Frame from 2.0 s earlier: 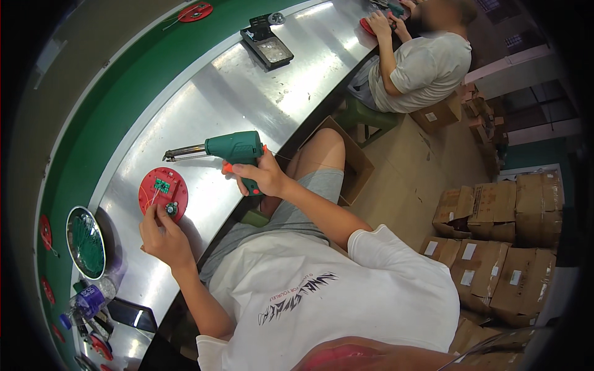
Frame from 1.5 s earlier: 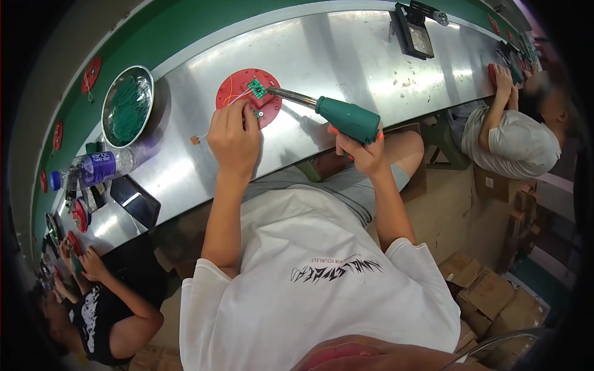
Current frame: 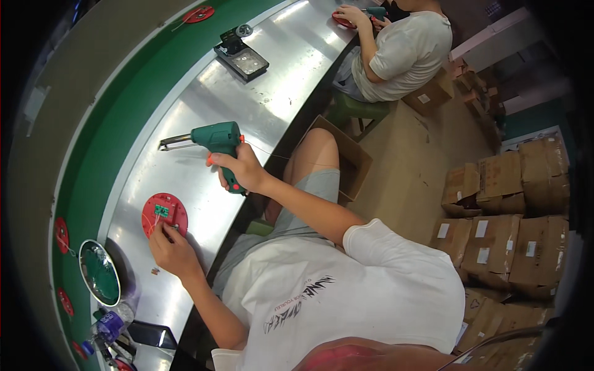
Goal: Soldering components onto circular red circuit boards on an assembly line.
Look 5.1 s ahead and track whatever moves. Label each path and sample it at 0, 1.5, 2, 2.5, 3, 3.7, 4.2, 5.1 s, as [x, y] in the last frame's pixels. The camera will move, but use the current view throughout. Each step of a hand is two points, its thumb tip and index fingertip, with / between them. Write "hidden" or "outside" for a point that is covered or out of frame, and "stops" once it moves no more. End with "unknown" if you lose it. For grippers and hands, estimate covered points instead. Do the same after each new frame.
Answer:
green soldering gun: [216, 138] [235, 126] [256, 126] [247, 125] [249, 124] [250, 121] [241, 124] [244, 123]
red circular circuit board: [164, 217] [164, 217] [152, 201] [115, 110] stops
red circular circuit board: [61, 235] [61, 235] [61, 235] [70, 188] [76, 161] [156, 225] [124, 244] [165, 225]
left hand: [164, 226]/[161, 223] [167, 223]/[163, 221] [167, 198]/[156, 179] [66, 186]/[63, 194] [65, 162]/[69, 165] [110, 239]/[100, 235] [122, 247]/[105, 235] [100, 255]/[93, 250]
right hand: [214, 157]/[212, 160] [228, 141]/[223, 144] [247, 136]/[238, 137] [240, 135]/[230, 140] [240, 134]/[232, 137] [241, 129]/[233, 136] [233, 136]/[227, 140] [235, 137]/[229, 141]

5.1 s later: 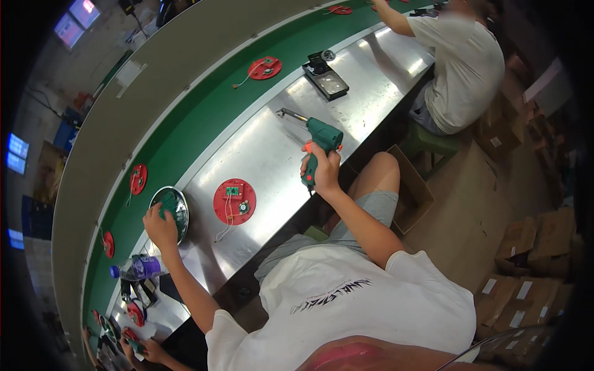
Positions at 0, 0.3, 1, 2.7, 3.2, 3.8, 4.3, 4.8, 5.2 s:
green soldering gun: [322, 134] [319, 136] [325, 134] [306, 137] [306, 135] [307, 135] [304, 138] [294, 189] [289, 188]
thin green wire: hidden hidden [155, 207] [158, 197] [187, 198] [187, 197] [205, 199] [227, 202] [221, 209]
left hand: [164, 211]/[159, 205] [162, 219]/[158, 218] [158, 214]/[154, 212] [155, 202]/[157, 194] [183, 197]/[189, 198] [185, 195]/[190, 198] [209, 201]/[207, 199] [231, 209]/[229, 209] [224, 216]/[221, 214]
right hand: [313, 145]/[307, 147] [311, 145]/[305, 146] [315, 141]/[309, 146] [297, 149]/[295, 160] [298, 150]/[296, 157] [297, 149]/[297, 159] [297, 152]/[292, 159] [293, 203]/[286, 194] [287, 202]/[281, 196]

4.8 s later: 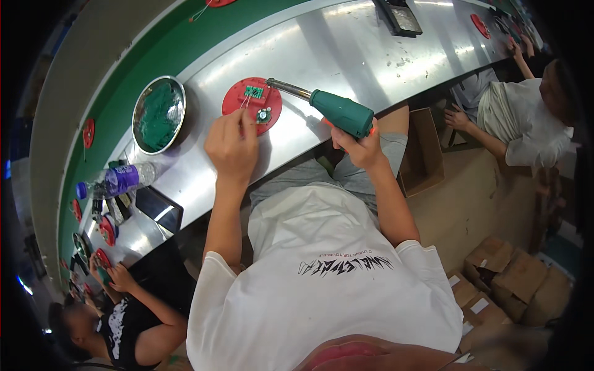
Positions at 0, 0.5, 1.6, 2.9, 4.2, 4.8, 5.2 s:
green soldering gun: [340, 112] [333, 109] [324, 99] [321, 99] [416, 71] [424, 75] [421, 63]
red circular circuit board: [252, 106] [252, 106] [252, 106] [252, 106] [260, 18] outside outside
red circular circuit board: [220, 2] [220, 2] [220, 2] [220, 2] [220, 2] outside [275, 57]
thin green wire: [246, 104] [233, 110] [235, 105] [239, 100] hidden hidden hidden
left hand: [248, 113]/[246, 113] [235, 120]/[232, 117] [235, 113]/[232, 110] [244, 108]/[242, 105] [253, 32]/[242, 17] outside [272, 46]/[269, 45]
right hand: [333, 128]/[327, 115] [325, 125]/[320, 115] [321, 118]/[310, 105] [319, 121]/[311, 112] [406, 73]/[396, 66] [418, 76]/[405, 72] [414, 63]/[397, 63]

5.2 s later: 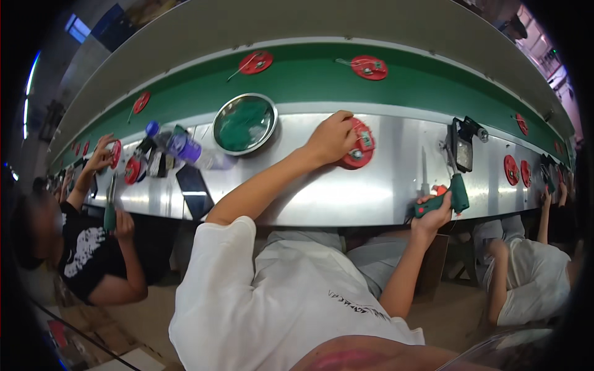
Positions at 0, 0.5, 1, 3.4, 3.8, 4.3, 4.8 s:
green soldering gun: [457, 194] [447, 188] [447, 189] [377, 194] [381, 186] [379, 190] [388, 187]
red circular circuit board: [354, 144] [310, 162] stops
thin green wire: hidden hidden [241, 114] [312, 157] stops
left hand: [354, 131]/[352, 128] [253, 115]/[249, 107] [242, 116]/[240, 112] [308, 166]/[308, 164] stops
right hand: [451, 192]/[438, 188] [442, 187]/[429, 186] [441, 188]/[428, 188] [365, 210]/[365, 199] [371, 201]/[367, 190] [369, 204]/[365, 195] [378, 201]/[375, 184]

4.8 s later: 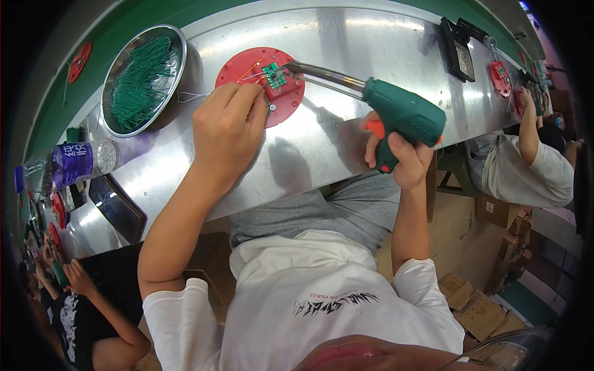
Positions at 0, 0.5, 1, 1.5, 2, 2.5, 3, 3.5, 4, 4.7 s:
green soldering gun: [403, 111] [442, 105] [465, 111] [467, 121] [461, 112] [467, 113] [472, 115] [470, 108] [469, 109] [453, 110]
red circular circuit board: [261, 86] [261, 86] [309, 71] outside stops
red circular circuit board: outside outside outside outside outside [291, 77] [289, 83] [275, 90] stops
thin green wire: hidden hidden hidden hidden hidden hidden hidden hidden [151, 49] [215, 46]
left hand: [262, 96]/[260, 92] [261, 98]/[260, 93] [269, 108]/[266, 55] outside outside [278, 66]/[272, 51] [282, 63]/[267, 67] [160, 54]/[158, 49] [149, 50]/[147, 45] [214, 54]/[214, 46]
right hand: [392, 136]/[376, 106] [431, 120]/[421, 95] [458, 117]/[442, 102] [457, 119]/[445, 107] [456, 116]/[442, 105] [460, 113]/[441, 107] [466, 114]/[448, 104] [464, 111]/[446, 100] [459, 110]/[445, 101] [442, 122]/[430, 101]

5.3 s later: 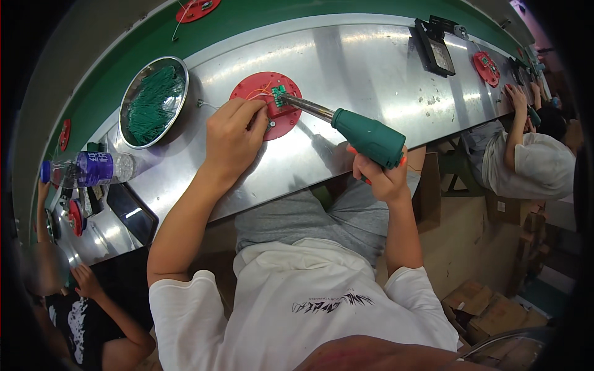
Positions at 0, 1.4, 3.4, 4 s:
green soldering gun: [368, 136] [388, 121] [427, 103] [446, 102]
red circular circuit board: [266, 105] [266, 105] [266, 105] [251, 24]
left hand: [264, 111]/[263, 105] [266, 107]/[264, 104] [263, 108]/[265, 102] [261, 31]/[254, 15]
right hand: [358, 156]/[350, 143] [377, 138]/[366, 123] [416, 117]/[402, 98] [439, 107]/[423, 101]

